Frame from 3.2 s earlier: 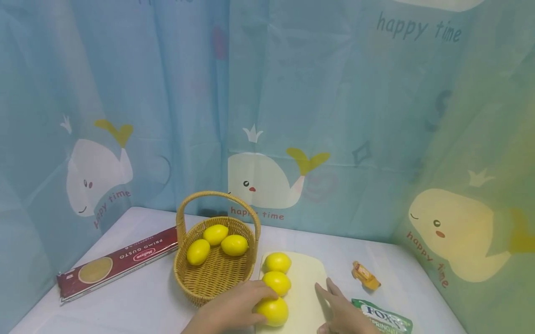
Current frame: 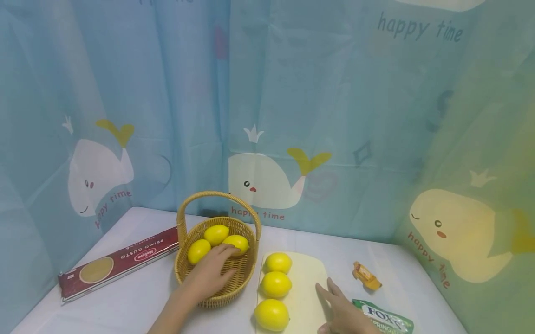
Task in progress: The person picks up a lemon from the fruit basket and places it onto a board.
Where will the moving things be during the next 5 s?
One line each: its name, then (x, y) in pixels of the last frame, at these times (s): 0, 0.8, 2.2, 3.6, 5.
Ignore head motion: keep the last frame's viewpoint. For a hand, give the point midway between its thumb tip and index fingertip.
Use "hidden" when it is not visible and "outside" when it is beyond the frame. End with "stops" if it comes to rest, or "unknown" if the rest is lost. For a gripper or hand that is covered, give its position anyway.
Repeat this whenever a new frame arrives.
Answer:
yellow lemon: (199, 251) (199, 251) (204, 253) (211, 257) (219, 264)
left hand: (249, 261) (247, 268) (222, 254) (227, 256) (234, 258)

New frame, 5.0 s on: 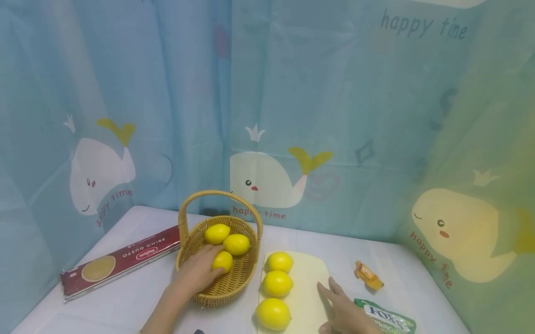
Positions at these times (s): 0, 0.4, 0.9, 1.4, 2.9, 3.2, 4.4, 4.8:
yellow lemon: (221, 263) (222, 263) (223, 264) (222, 263) (224, 263) (225, 263) (238, 267) (238, 268)
left hand: (236, 257) (236, 259) (237, 260) (236, 260) (238, 258) (239, 259) (252, 265) (252, 265)

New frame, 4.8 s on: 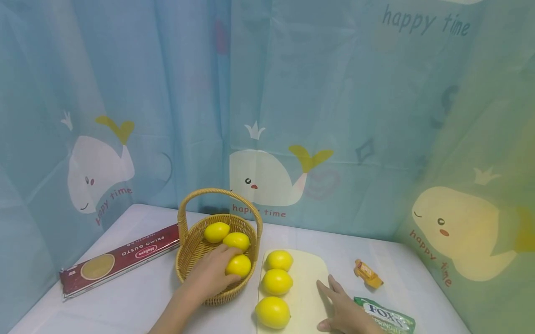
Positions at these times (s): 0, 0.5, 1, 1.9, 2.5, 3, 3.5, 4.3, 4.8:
yellow lemon: (237, 266) (238, 266) (238, 265) (253, 270) (287, 295) (307, 322) stops
left hand: (252, 264) (252, 263) (253, 262) (268, 268) (300, 295) (321, 321) (322, 327) stops

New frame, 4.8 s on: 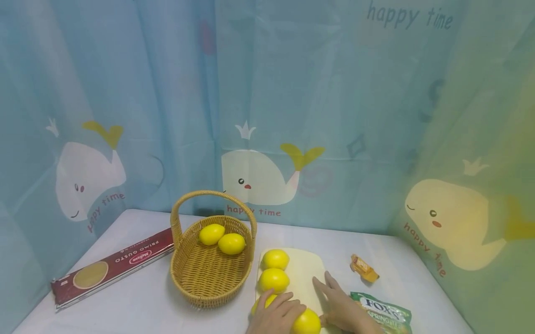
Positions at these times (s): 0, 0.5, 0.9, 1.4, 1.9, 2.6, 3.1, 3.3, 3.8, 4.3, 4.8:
yellow lemon: (306, 323) (307, 321) (305, 317) (303, 313) stops
left hand: (320, 324) (317, 324) (315, 319) (312, 318) (308, 314) (269, 269) (237, 242) (236, 238) (240, 239) (245, 244) (245, 248)

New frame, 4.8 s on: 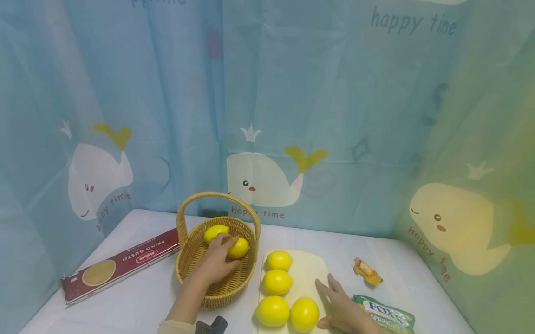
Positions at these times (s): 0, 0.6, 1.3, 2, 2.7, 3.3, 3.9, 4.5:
yellow lemon: (237, 248) (236, 250) (237, 250) (239, 253) (238, 257) stops
left hand: (249, 249) (247, 250) (249, 251) (253, 252) (254, 256) stops

